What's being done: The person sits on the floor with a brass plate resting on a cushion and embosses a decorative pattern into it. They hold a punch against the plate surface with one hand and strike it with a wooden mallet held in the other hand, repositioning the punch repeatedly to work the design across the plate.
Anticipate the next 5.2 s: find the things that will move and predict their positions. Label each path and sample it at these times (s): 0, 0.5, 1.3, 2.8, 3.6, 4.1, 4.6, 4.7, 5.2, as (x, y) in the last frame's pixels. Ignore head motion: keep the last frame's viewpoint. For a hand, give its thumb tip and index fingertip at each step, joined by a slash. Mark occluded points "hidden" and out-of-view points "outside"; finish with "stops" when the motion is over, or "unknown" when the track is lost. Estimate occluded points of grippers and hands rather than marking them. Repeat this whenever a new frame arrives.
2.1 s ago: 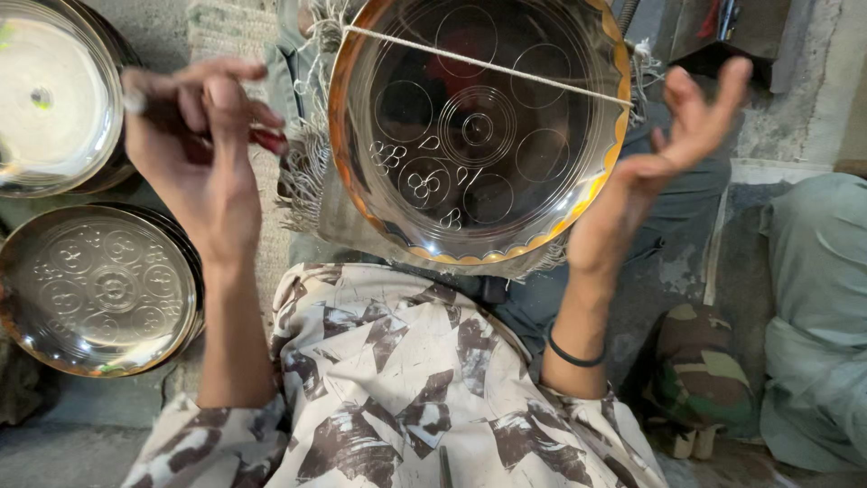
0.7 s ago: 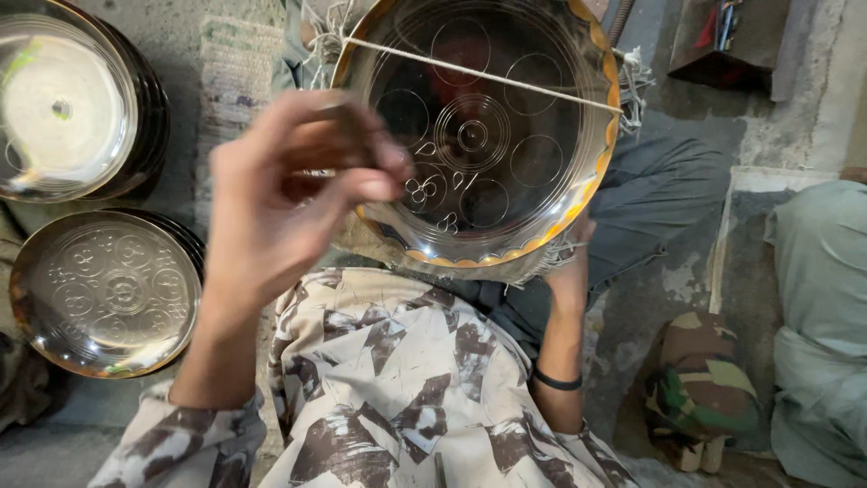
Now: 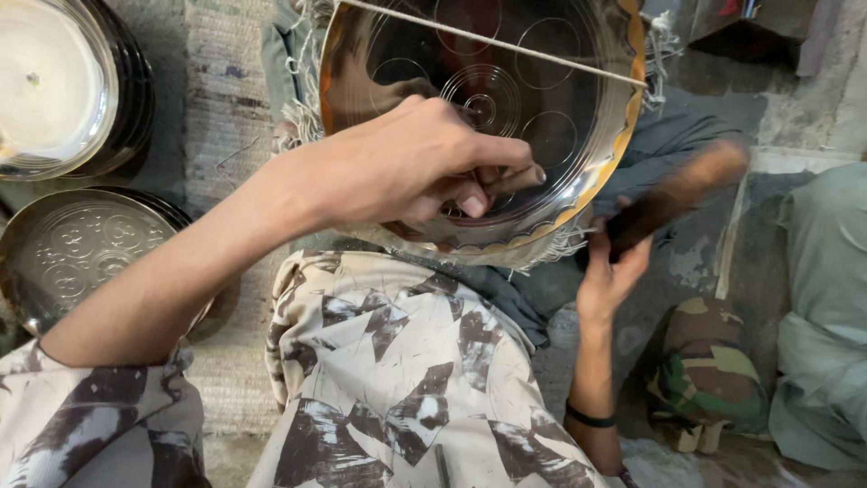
metal punch: (499, 186) (496, 198) (455, 146) (418, 162) (501, 160) (521, 188) (520, 188) (512, 185) (472, 147)
wooden mallet: (671, 199) (670, 212) (643, 94) (592, 59) (748, 200) (750, 223) (727, 203) (617, 199) (690, 91)
left hand: (448, 198)/(504, 175) (455, 206)/(496, 187) (437, 177)/(459, 136) (432, 175)/(418, 145) (487, 201)/(524, 143) (462, 189)/(531, 170) (482, 192)/(551, 171) (475, 192)/(548, 156) (435, 183)/(473, 136)
right hand: (601, 225)/(654, 206) (586, 262)/(639, 223) (613, 179)/(602, 90) (615, 141)/(565, 41) (626, 222)/(685, 189) (639, 239)/(731, 217) (622, 227)/(682, 187) (623, 224)/(669, 175) (655, 154)/(647, 88)

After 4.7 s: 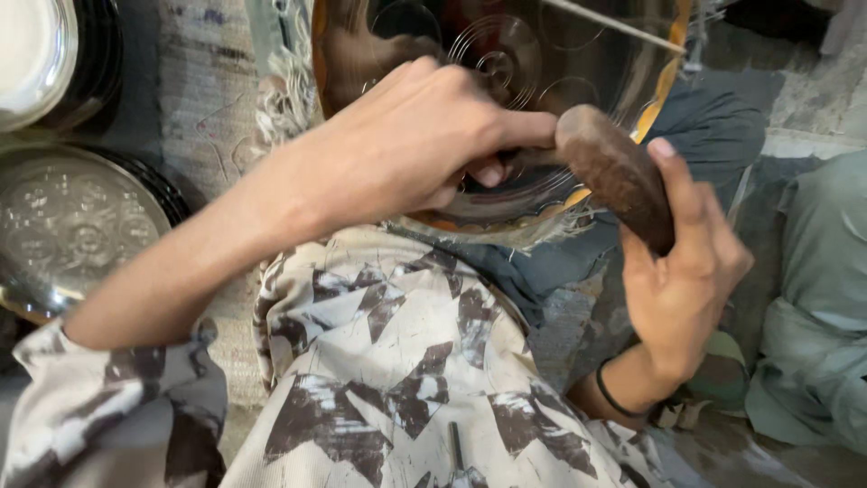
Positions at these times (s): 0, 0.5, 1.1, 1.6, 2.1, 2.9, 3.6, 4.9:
metal punch: (518, 160) (478, 116) (440, 119) (444, 115) (451, 127) (532, 167) (494, 128) (451, 111)
wooden mallet: (623, 179) (717, 65) (753, 27) (579, 37) (595, 127) (751, 280) (675, 96) (561, 38)
left hand: (477, 166)/(558, 130) (435, 153)/(479, 104) (444, 140)/(435, 93) (444, 135)/(444, 99) (464, 140)/(484, 96) (503, 169)/(551, 149) (453, 152)/(497, 115) (451, 128)/(442, 107)
right hand: (626, 205)/(682, 156) (670, 132)/(672, 59) (680, 86)/outside (661, 114)/(604, 7) (675, 182)/(686, 102) (646, 243)/(797, 240) (626, 184)/(645, 95) (590, 69)/outside

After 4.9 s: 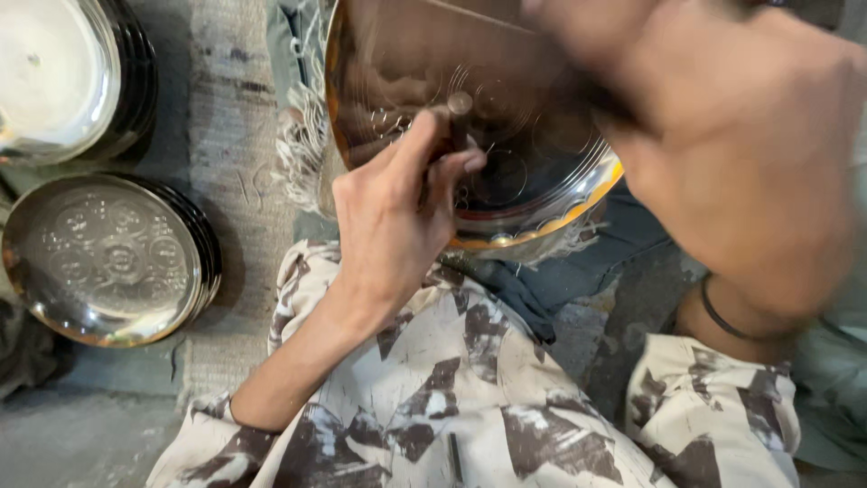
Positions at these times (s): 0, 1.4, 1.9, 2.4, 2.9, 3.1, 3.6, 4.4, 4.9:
metal punch: (457, 131) (403, 28) (530, 138) (551, 184) (551, 171) (535, 148) (482, 126) (519, 136) (548, 207)
wooden mallet: (555, 61) (758, 76) (750, 231) (748, 204) (673, 150) (738, 122) (727, 76) (746, 110) (708, 254)
left hand: (458, 148)/(448, 128) (440, 50)/(422, 21) (528, 171)/(562, 124) (528, 187)/(553, 160) (508, 172)/(563, 150) (473, 185)/(552, 134) (484, 153)/(475, 126) (471, 169)/(516, 134) (529, 205)/(589, 190)
right hand: (586, 88)/outside (663, 114)/(806, 43) (709, 198)/(763, 198) (671, 203)/(728, 195) (658, 190)/(712, 146) (684, 158)/(720, 94) (715, 137)/(730, 79) (684, 149)/(697, 74) (626, 233)/(690, 220)

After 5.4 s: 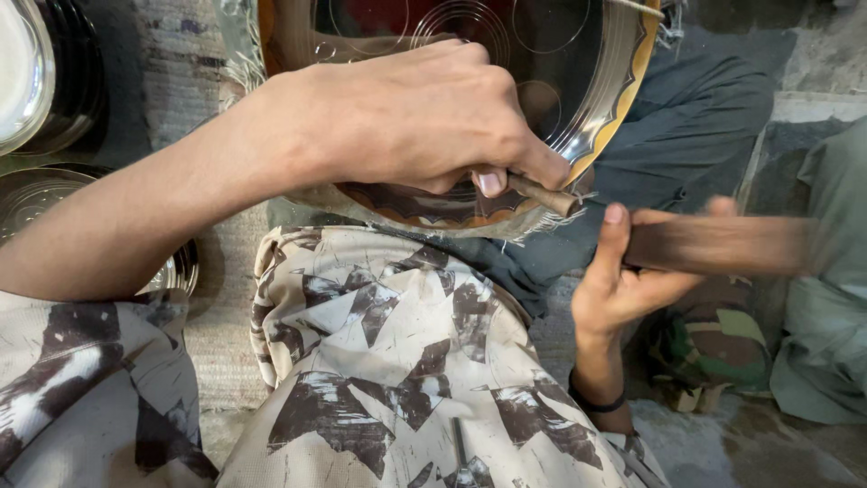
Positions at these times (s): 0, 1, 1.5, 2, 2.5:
metal punch: (528, 190) (517, 140) (474, 107) (431, 110) (386, 132)
wooden mallet: (718, 245) (608, 89) (553, 52) outside (530, 25)
left hand: (497, 178)/(566, 179) (474, 145)/(530, 117) (469, 133)/(471, 98) (430, 131)/(433, 94) (430, 125)/(418, 100)
right hand: (611, 208)/(673, 200) (629, 173)/(699, 121) (624, 115)/(608, 17) (558, 51)/outside (616, 90)/outside

